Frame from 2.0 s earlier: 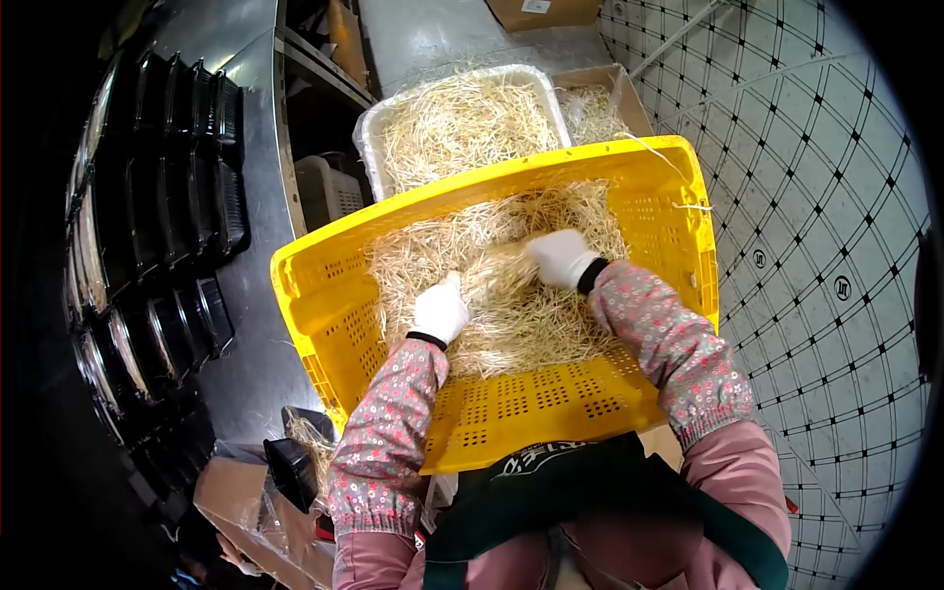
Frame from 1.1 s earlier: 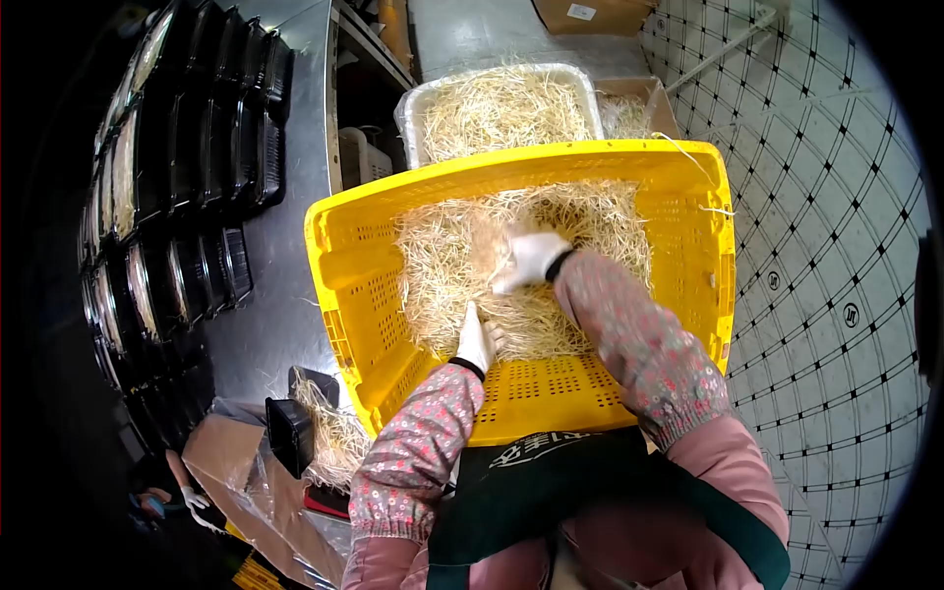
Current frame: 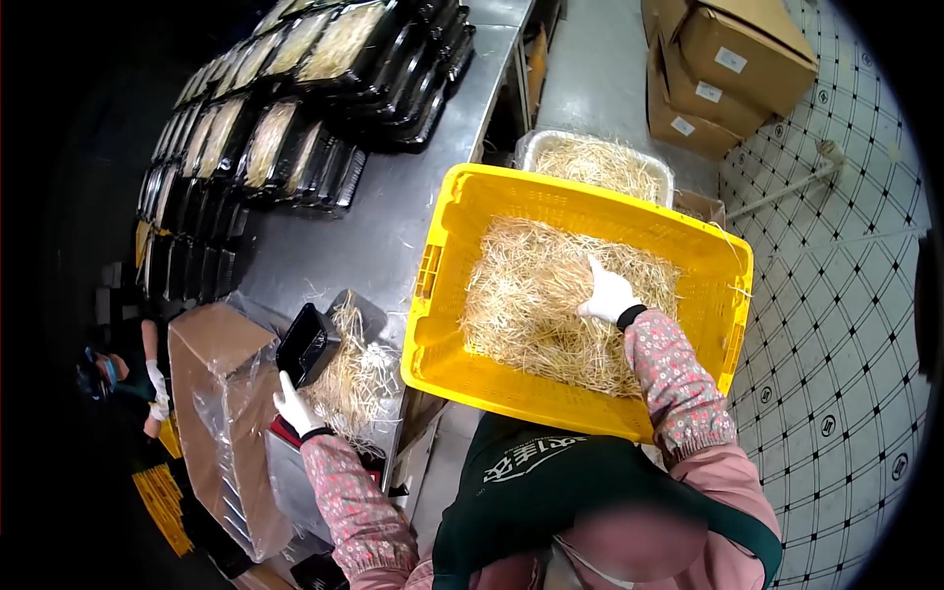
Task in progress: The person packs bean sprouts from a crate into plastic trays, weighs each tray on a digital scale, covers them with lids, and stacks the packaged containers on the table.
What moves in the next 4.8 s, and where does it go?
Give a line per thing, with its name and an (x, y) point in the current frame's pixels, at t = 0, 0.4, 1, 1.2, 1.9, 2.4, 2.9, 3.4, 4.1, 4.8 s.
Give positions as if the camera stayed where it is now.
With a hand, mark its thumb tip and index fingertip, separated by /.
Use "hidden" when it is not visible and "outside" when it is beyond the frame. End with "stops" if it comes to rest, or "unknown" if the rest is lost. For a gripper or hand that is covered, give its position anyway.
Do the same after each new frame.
black plastic tray: (307, 345) (312, 335) (247, 448) (273, 471) (289, 477) stops
bunch of bean sprouts: (568, 283) (498, 287) (266, 447) (272, 482) (287, 478) (281, 493) stops
left hand: (282, 373)/(278, 385) (296, 371)/(289, 375) (257, 479)/(234, 469) (271, 500)/(259, 487) (284, 499)/(265, 492) (271, 519)/(254, 511) (271, 526)/(264, 518) (276, 506)/(262, 496) (274, 517)/(256, 512) (273, 493)/(260, 487)
right hand: (582, 313)/(592, 255) (507, 330)/(507, 253) (263, 470)/(247, 460) (273, 492)/(254, 488) (288, 471)/(275, 462) (247, 433)/(249, 429) (277, 470)/(262, 454) (239, 484)/(238, 476) (252, 486)/(241, 479) (231, 493)/(228, 477)

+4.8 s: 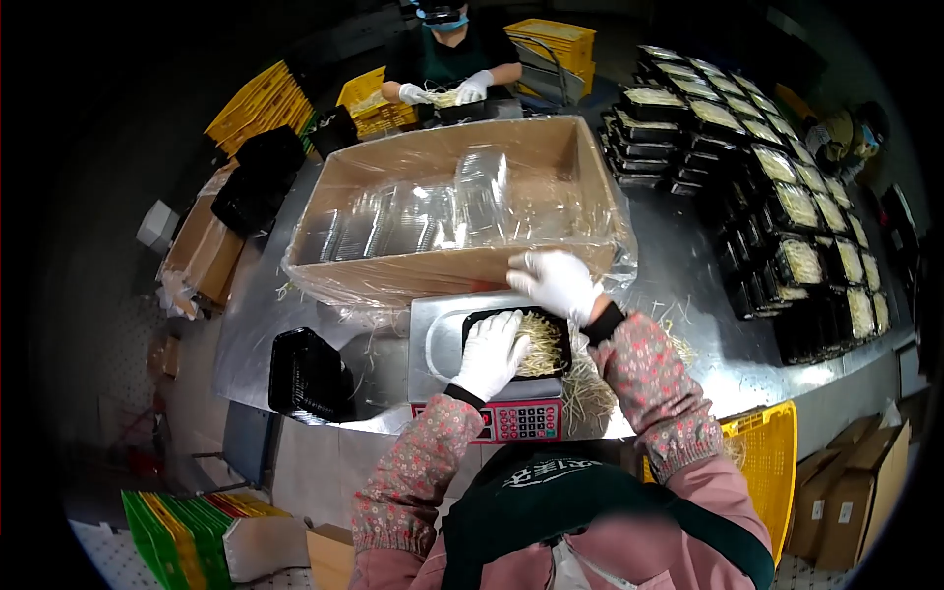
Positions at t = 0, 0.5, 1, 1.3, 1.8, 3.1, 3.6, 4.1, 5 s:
clear plastic lid: hidden (479, 192) (487, 331) (523, 338) (521, 338) (482, 323) (386, 341) (472, 318) (497, 330)
left hand: (523, 340)/(518, 317) (382, 353)/(393, 337) (424, 334)/(407, 294) (444, 349)/(433, 323) (479, 334)/(475, 320) (453, 327)/(474, 311) (381, 360)/(399, 337) (450, 323)/(461, 310) (391, 354)/(405, 343)
right hand: (508, 279)/(515, 263) (490, 205)/(492, 205) (563, 306)/(539, 288) (603, 316)/(593, 290) (567, 324)/(563, 309) (587, 314)/(589, 309) (519, 347)/(516, 328) (499, 359)/(502, 320) (570, 310)/(564, 273)

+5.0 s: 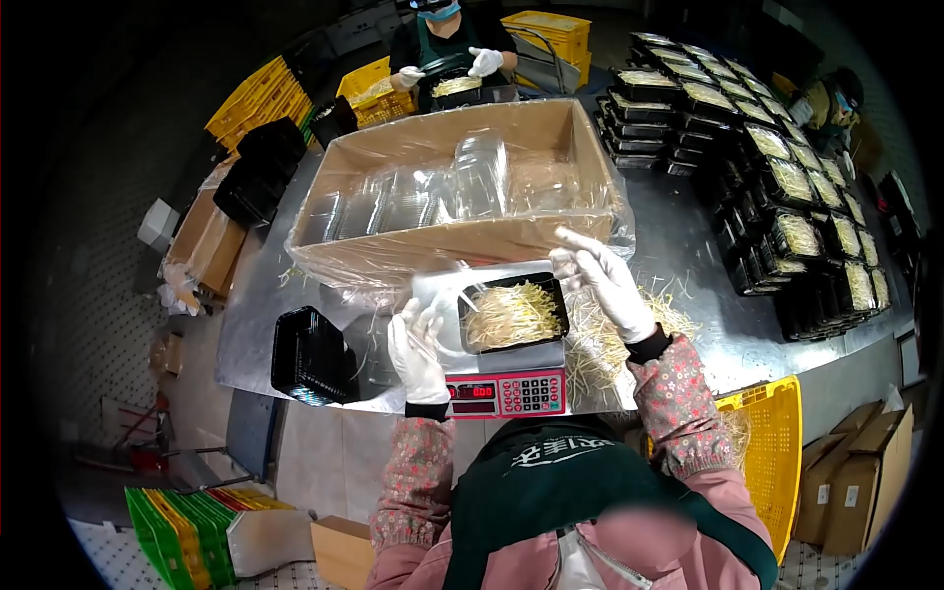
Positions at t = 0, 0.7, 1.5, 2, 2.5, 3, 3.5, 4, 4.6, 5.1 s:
black plastic tray: (512, 313) (511, 316) (546, 312) (738, 264) (808, 228) (860, 303) stops
bunch of bean sprouts: (512, 314) (511, 316) (548, 311) (739, 262) (810, 224) (862, 293) stops
clear plastic lid: (499, 292) (511, 313) (548, 309) (735, 261) (810, 223) (862, 293) stops
black plastic tray: hidden hidden hidden hidden hidden (352, 335) (302, 348) (270, 297) (654, 299) (646, 296)
left hand: (395, 320)/(408, 309) (463, 300)/(467, 290) (501, 343)/(498, 339) (595, 312)/(595, 295) (519, 311)/(506, 295) (638, 369)/(646, 336) (318, 353)/(306, 351) (291, 321)/(284, 323) (631, 323)/(641, 314) (718, 447)/(724, 427)
right hand: (570, 267)/(563, 233) (537, 280)/(537, 281) (592, 338)/(606, 334) (772, 275)/(775, 270) (827, 254)/(819, 259) (723, 299)/(721, 298) (690, 303)/(687, 298) (526, 361)/(526, 331) (657, 468)/(677, 448) (727, 499)/(745, 499)

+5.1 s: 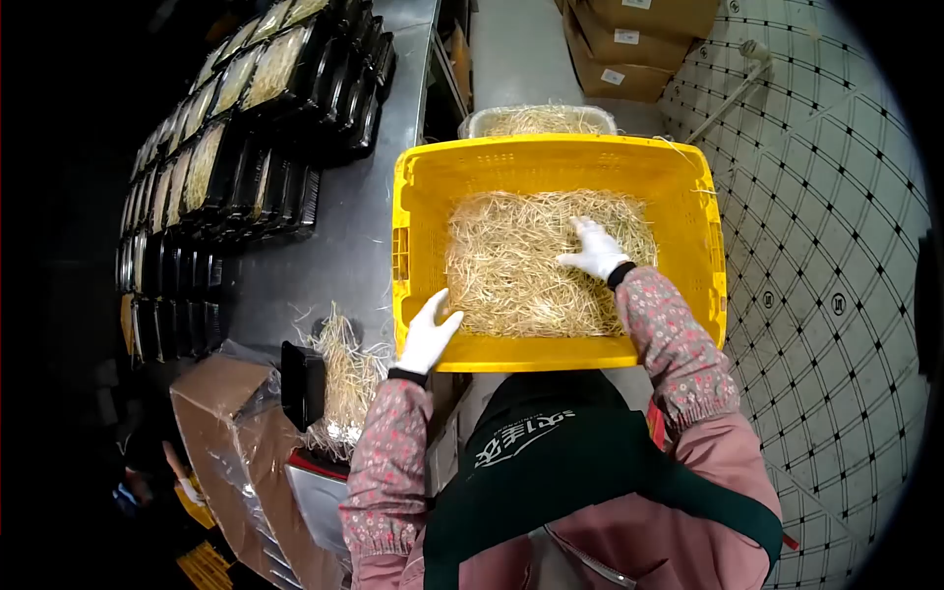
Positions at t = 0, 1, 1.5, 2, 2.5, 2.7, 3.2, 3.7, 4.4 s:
left hand: (458, 316)/(441, 292) (471, 277)/(474, 307) (470, 267)/(486, 274) (539, 251)/(534, 245) (514, 258)/(504, 249) (495, 264)/(488, 259) (512, 232)/(513, 240) (522, 230)/(523, 230) (531, 224)/(527, 221)
right hand: (559, 259)/(574, 218) (534, 228)/(527, 214) (479, 268)/(499, 255) (563, 258)/(563, 246) (582, 241)/(591, 230) (580, 247)/(586, 235) (550, 220)/(553, 217) (541, 223)/(546, 218) (547, 232)/(553, 218)

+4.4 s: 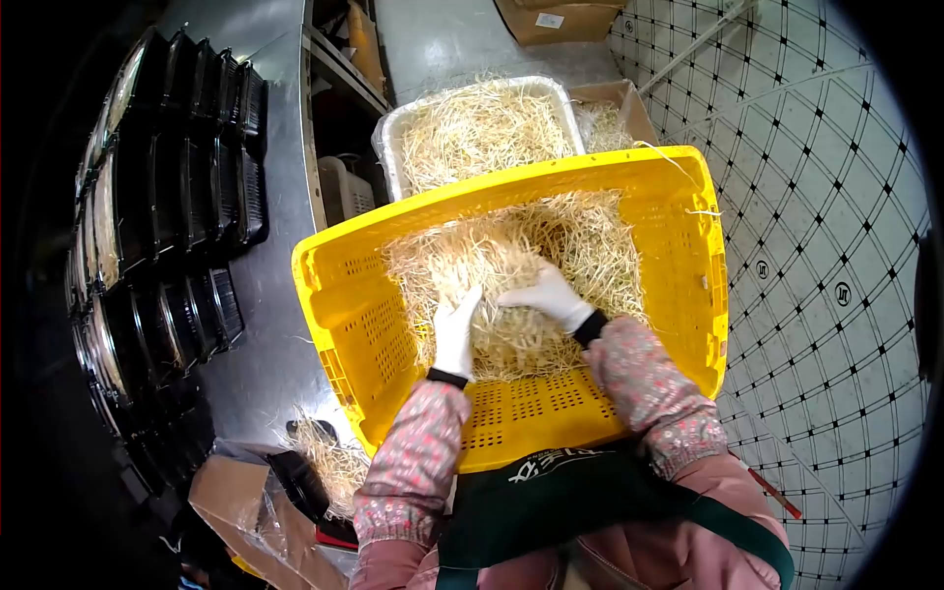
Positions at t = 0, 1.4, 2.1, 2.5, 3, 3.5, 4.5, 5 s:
bunch of bean sprouts: hidden hidden hidden hidden (526, 230) (491, 259) (494, 295) (471, 332)
left hand: (480, 290)/(474, 279) (497, 289)/(481, 226) (499, 343)/(502, 299) (516, 292)/(489, 223) (502, 306)/(497, 272) (467, 310)/(469, 314) (319, 539)/(310, 533) (313, 497)/(319, 497)
right hand: (502, 297)/(507, 263) (547, 277)/(515, 216) (534, 263)/(520, 227) (554, 289)/(529, 225) (556, 236)/(558, 228) (490, 294)/(490, 249) (513, 302)/(498, 261) (494, 348)/(464, 294)

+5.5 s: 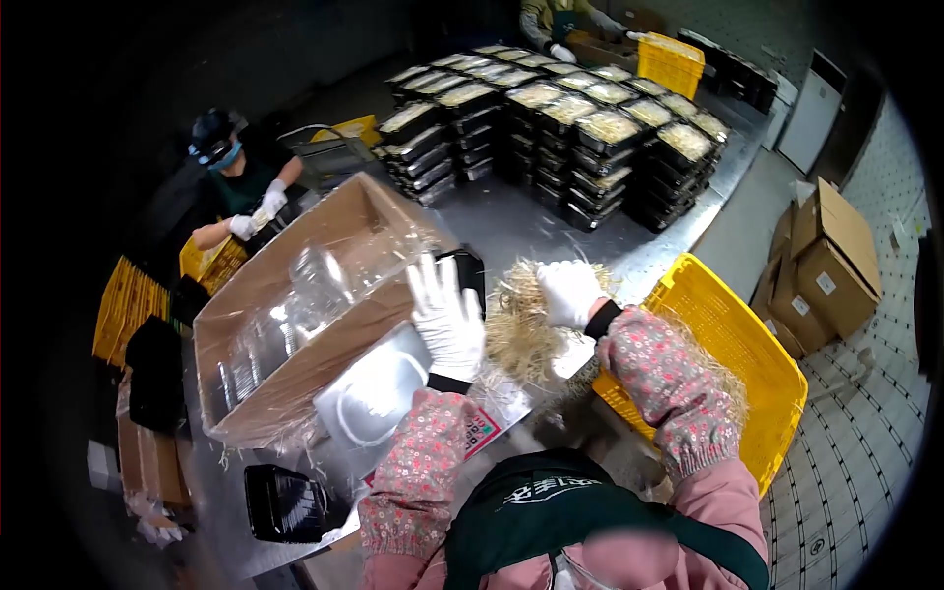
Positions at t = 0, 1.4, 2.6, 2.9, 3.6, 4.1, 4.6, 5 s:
black plastic tray: (462, 283) (386, 384) stops
bunch of bean sprouts: (525, 299) (393, 377) (388, 376) (392, 374) (381, 378) (377, 372) (373, 385) (373, 385)
clear plastic lid: hidden hidden hidden hidden hidden (300, 277) (286, 314) (370, 374)
left hand: (467, 294)/(446, 264) (383, 389)/(368, 370) (402, 390)/(371, 369) (402, 391)/(369, 368) (400, 386)/(377, 362) (394, 390)/(349, 364) (250, 459)/(285, 424) (343, 406)/(328, 390)
right hand: (552, 305)/(553, 288) (417, 350)/(420, 348) (425, 370)/(413, 356) (430, 330)/(431, 327) (372, 376)/(383, 367) (320, 311)/(319, 298) (297, 305)/(287, 311) (396, 327)/(375, 308)

